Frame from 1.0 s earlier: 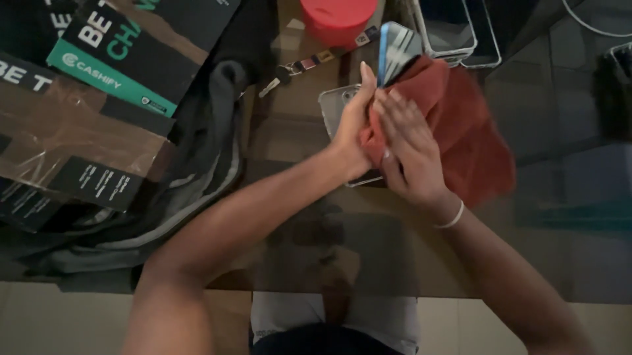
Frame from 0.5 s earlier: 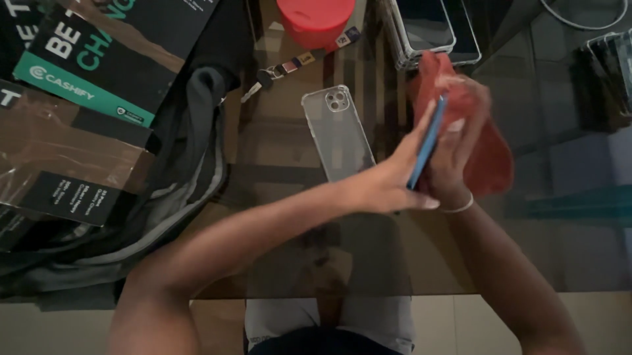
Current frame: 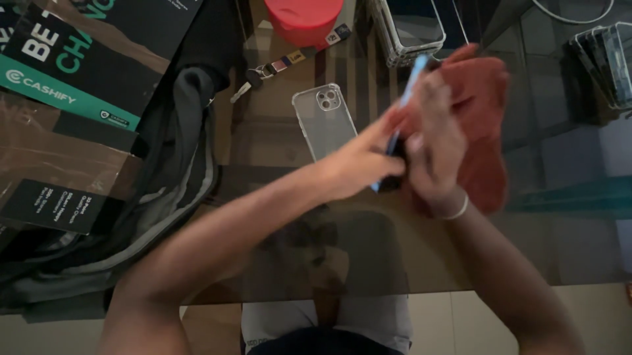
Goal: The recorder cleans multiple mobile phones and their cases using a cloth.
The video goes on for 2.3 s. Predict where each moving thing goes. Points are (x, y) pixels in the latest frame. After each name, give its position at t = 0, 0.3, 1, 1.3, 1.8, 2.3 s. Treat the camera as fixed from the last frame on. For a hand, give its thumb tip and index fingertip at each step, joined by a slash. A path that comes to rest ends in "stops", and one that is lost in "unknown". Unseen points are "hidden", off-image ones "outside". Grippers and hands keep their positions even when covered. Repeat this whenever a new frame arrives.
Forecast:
blue smartphone: (399, 123) (407, 155) (364, 85) (362, 116) (359, 111) (377, 143)
red cleaning cloth: (472, 128) (477, 138) (452, 156) (443, 147) (411, 134) (445, 137)
left hand: (403, 170)/(422, 100) (404, 190)/(438, 129) (348, 81)/(363, 81) (373, 105)/(373, 95) (338, 80)/(377, 80) (381, 111)/(408, 126)
right hand: (426, 129)/(435, 82) (435, 133)/(422, 98) (368, 135)/(374, 92) (396, 75)/(401, 48) (367, 109)/(373, 53) (391, 93)/(390, 51)

